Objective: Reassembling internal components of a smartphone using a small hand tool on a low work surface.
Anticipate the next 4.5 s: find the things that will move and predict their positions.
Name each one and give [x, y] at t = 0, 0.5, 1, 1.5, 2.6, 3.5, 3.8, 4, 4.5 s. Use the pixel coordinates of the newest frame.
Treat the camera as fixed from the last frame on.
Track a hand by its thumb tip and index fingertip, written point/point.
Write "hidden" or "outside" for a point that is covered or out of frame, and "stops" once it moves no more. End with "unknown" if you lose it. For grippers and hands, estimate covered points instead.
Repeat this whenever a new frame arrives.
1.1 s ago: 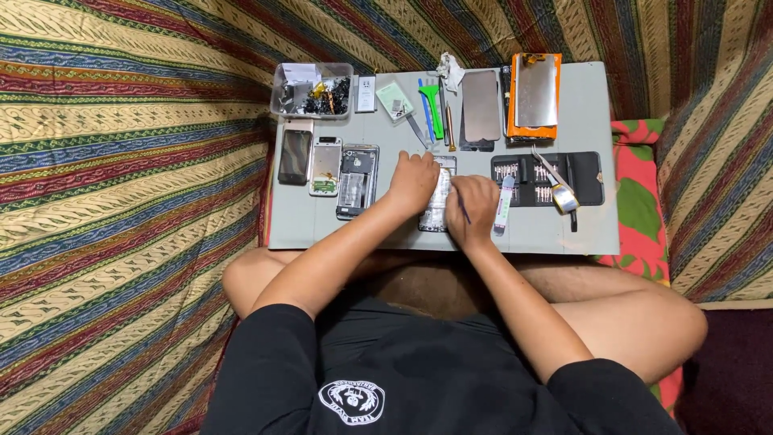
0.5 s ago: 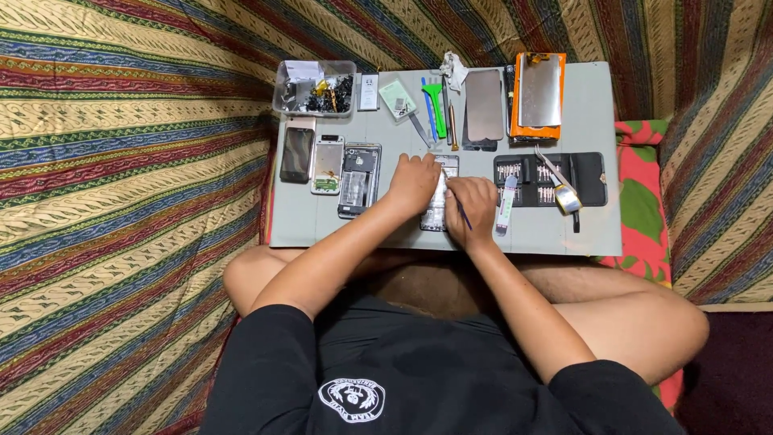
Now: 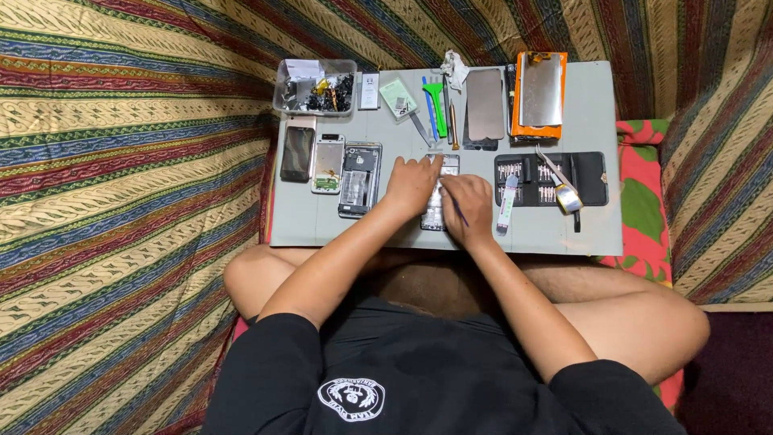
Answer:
left hand: [421, 183]/[436, 157] [416, 209]/[427, 160] [416, 209]/[427, 163] [419, 211]/[427, 166] [421, 208]/[426, 169] [428, 208]/[426, 168] stops
right hand: [444, 187]/[439, 181] [437, 196]/[432, 195] [441, 200]/[434, 199] [442, 198]/[435, 196] [440, 198]/[435, 196] [436, 195]/[434, 192] [431, 193]/[429, 185] [443, 185]/[439, 176] [452, 183]/[449, 175]

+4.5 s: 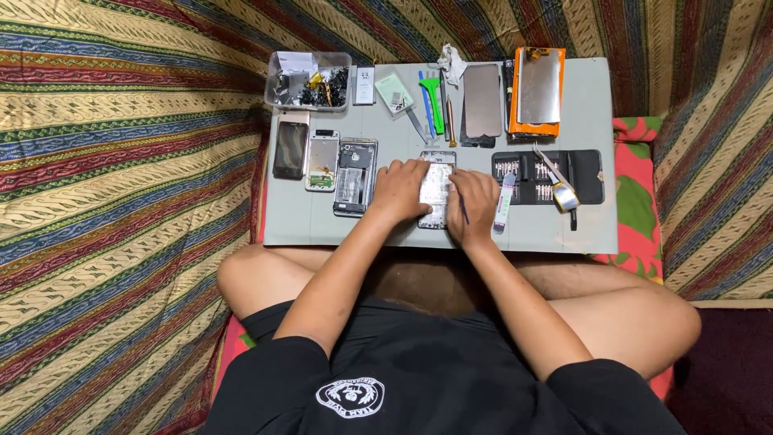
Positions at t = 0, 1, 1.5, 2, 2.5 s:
left hand: [425, 209]/[426, 164] [426, 210]/[426, 165] [436, 198]/[426, 165] [439, 189]/[426, 166] [437, 189]/[425, 169]

